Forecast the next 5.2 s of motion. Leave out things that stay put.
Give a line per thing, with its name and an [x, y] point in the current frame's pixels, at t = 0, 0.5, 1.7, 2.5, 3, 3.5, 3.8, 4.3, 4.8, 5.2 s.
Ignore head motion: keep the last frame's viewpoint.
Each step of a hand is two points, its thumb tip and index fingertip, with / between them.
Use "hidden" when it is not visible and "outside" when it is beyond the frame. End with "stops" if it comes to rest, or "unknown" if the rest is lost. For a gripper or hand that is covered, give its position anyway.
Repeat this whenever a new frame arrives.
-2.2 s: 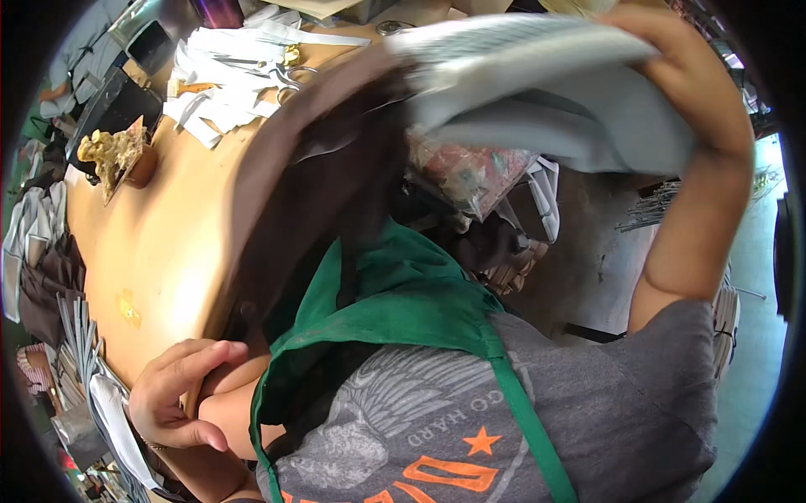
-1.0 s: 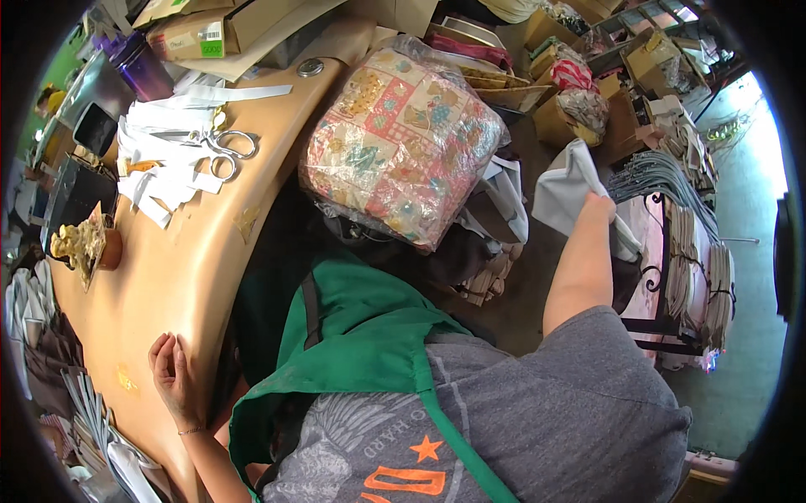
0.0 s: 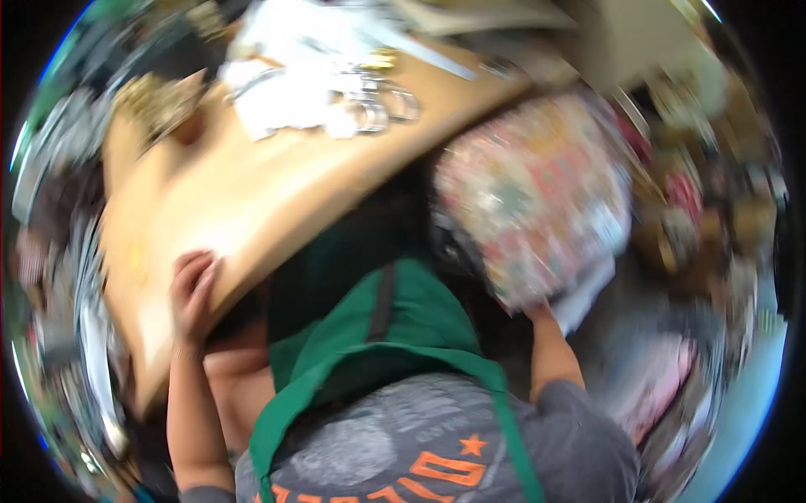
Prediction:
white quilted bag with brown lining: [97, 346] [98, 380] [177, 350] [154, 352] [87, 459] [141, 335] [140, 305] [143, 297] [123, 304] [121, 309]
left hand: [209, 276]/[211, 262] [108, 320]/[92, 322] [137, 442]/[138, 433] [143, 379]/[150, 394] unknown
right hand: [514, 292]/[527, 273] [474, 270]/[476, 250] [245, 276]/[250, 257] [114, 294]/[99, 299] [119, 422]/[86, 389] [219, 273]/[222, 279] [203, 254]/[204, 257] [205, 278]/[211, 267] [213, 314]/[223, 310] [206, 333]/[215, 319]

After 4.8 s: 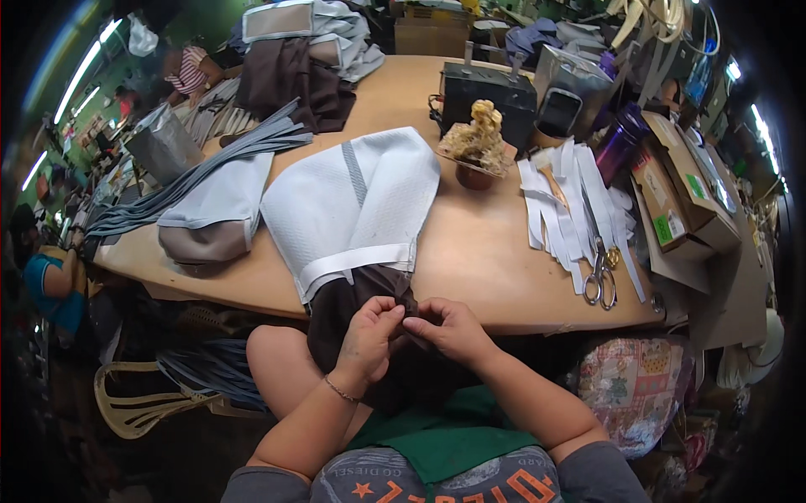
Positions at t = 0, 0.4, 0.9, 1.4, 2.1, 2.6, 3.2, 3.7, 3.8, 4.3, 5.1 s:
white quilted bag with brown lining: [356, 239] [358, 242] [364, 247] [367, 249] [378, 252] [363, 263] [368, 280] [330, 289] [335, 290] [353, 232] [356, 245]
left hand: [398, 306]/[400, 305] [394, 302]/[400, 312] [414, 368]/[421, 359] [400, 296]/[396, 303] [384, 314]/[370, 285] [361, 299]/[353, 282] [376, 347]/[373, 334] [248, 339]/[255, 315] [235, 329]/[254, 301] [165, 330]/[192, 293] [239, 268]/[262, 255]
right hand: [408, 321]/[413, 324] [393, 330]/[396, 323] [440, 321]/[431, 309] [435, 344]/[438, 336] [376, 383]/[371, 371] [363, 327]/[334, 300] [319, 319]/[309, 290] [471, 309]/[468, 294] [473, 281]/[472, 256] [525, 171]/[518, 167] [466, 253]/[483, 209]

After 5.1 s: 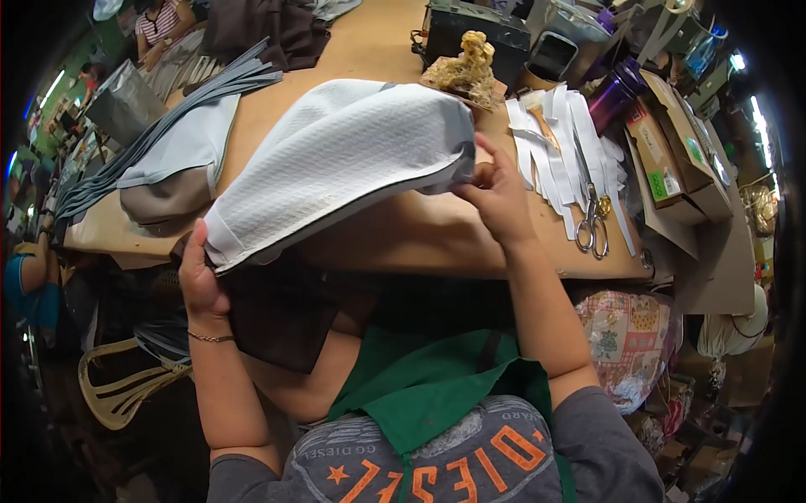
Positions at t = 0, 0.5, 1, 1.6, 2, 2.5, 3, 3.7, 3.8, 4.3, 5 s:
white quilted bag with brown lining: [327, 182] [335, 206] [293, 217] [295, 214] [292, 220] [289, 222] [318, 225] [337, 224] [338, 225] [347, 227] [354, 215]
left hand: [199, 222]/[224, 203] [260, 210]/[282, 205] [285, 294]/[280, 240] [284, 260]/[284, 231] [265, 278]/[275, 250] [267, 291]/[277, 252] [306, 281]/[306, 266] [320, 294]/[313, 269] [321, 293]/[314, 270] [338, 287]/[336, 274] [332, 280]/[339, 269]
right hand: [451, 190]/[469, 144] [465, 210]/[467, 169] [309, 239]/[317, 225] [290, 195]/[307, 192] [314, 242]/[315, 231] [302, 262]/[321, 253] [337, 269]/[345, 262] [359, 283]/[360, 277] [359, 283]/[360, 277] [360, 291]/[365, 300] [360, 274]/[360, 282]

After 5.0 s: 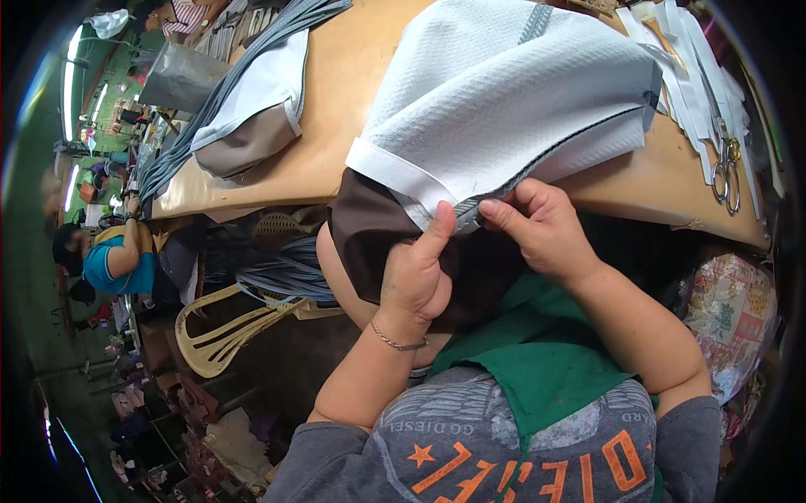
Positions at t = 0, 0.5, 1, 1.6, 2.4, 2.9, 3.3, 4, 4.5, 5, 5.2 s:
white quilted bag with brown lining: [472, 132] [469, 140] [469, 146] [460, 122] [414, 108] [425, 103] [392, 42] [394, 16] [428, 120] [452, 125] [445, 127]
left hand: [449, 212]/[457, 198] [490, 229]/[481, 210] [461, 249]/[450, 211] [477, 200]/[474, 178] [374, 116]/[386, 118] [372, 118]/[376, 128] [314, 25]/[323, 63] outside/[296, 3] [406, 155]/[388, 180] [473, 196]/[461, 203] [483, 179]/[492, 190]
right hand: [483, 205]/[484, 214] [512, 215]/[526, 207] [514, 205]/[523, 200] [498, 168]/[508, 159] [428, 139]/[400, 128] [569, 123]/[571, 85] [574, 19]/[578, 17] outside [571, 89]/[563, 87] [551, 137]/[529, 120] [516, 180]/[499, 170]

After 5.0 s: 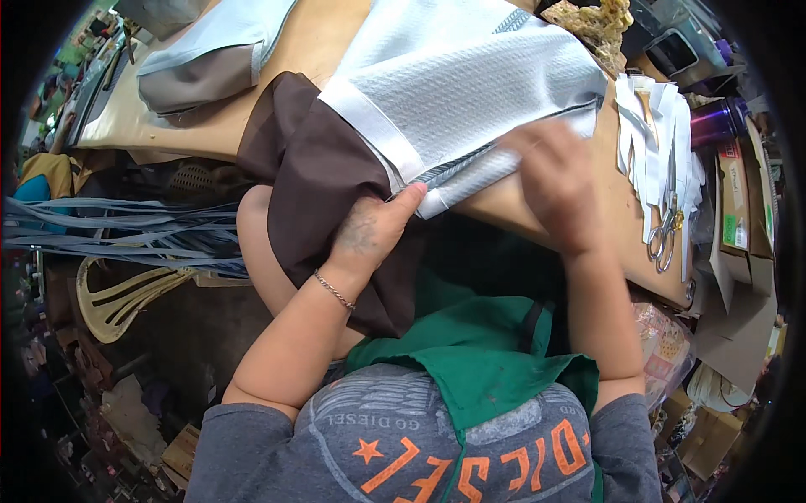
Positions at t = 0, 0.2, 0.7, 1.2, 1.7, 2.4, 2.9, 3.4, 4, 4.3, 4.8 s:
white quilted bag with brown lining: [422, 119] [422, 120] [426, 129] [438, 111] [433, 100] [426, 119] [423, 120] [424, 119] [421, 109] [418, 118] [412, 121]
left hand: [422, 196]/[403, 199] [446, 184]/[442, 195] [448, 203]/[440, 189] [470, 161]/[464, 197] [465, 165]/[456, 195] [455, 184]/[450, 203] [471, 192]/[461, 210] [452, 184]/[448, 185] [448, 182]/[442, 175] [425, 176]/[408, 171] [428, 182]/[413, 172]
right hand: [523, 164]/[510, 142] [475, 194]/[464, 180] [475, 198]/[467, 186] [539, 145]/[537, 139] [530, 137]/[527, 134] [529, 136]/[529, 137] [530, 136]/[530, 135] [523, 133]/[524, 135] [483, 182]/[474, 169] [462, 196]/[451, 175] [462, 204]/[447, 178]

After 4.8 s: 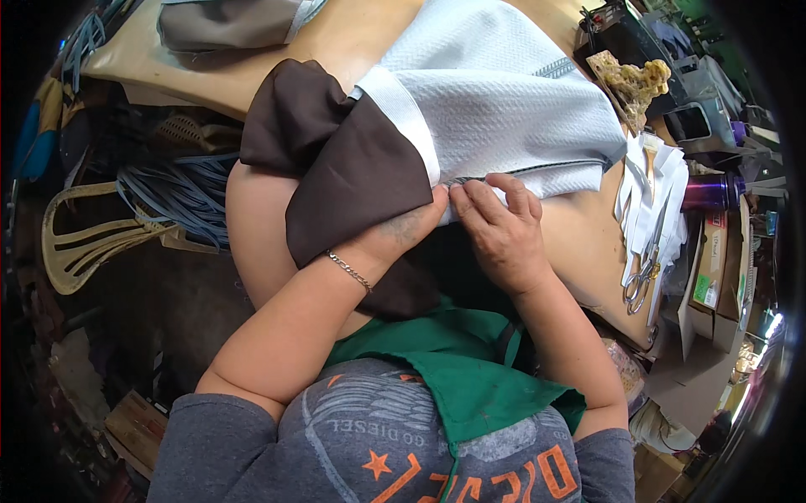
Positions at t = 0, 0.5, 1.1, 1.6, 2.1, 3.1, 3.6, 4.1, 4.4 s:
white quilted bag with brown lining: [441, 126] [436, 136] [444, 138] [461, 112] [474, 112] [470, 129] [446, 138] [448, 136] [453, 132]
left hand: [442, 188]/[427, 175] [448, 194]/[426, 184] [448, 195]/[422, 180] [450, 184]/[446, 169] [500, 144]/[494, 139] [459, 184]/[434, 158] [439, 218]/[416, 184] [432, 214]/[408, 198] [466, 244]/[450, 213]
right hand: [470, 218]/[462, 189] [485, 212]/[480, 184] [510, 196]/[529, 173] [450, 207]/[456, 176] [516, 169]/[523, 152] [514, 166]/[520, 160] [511, 170]/[518, 164] stops

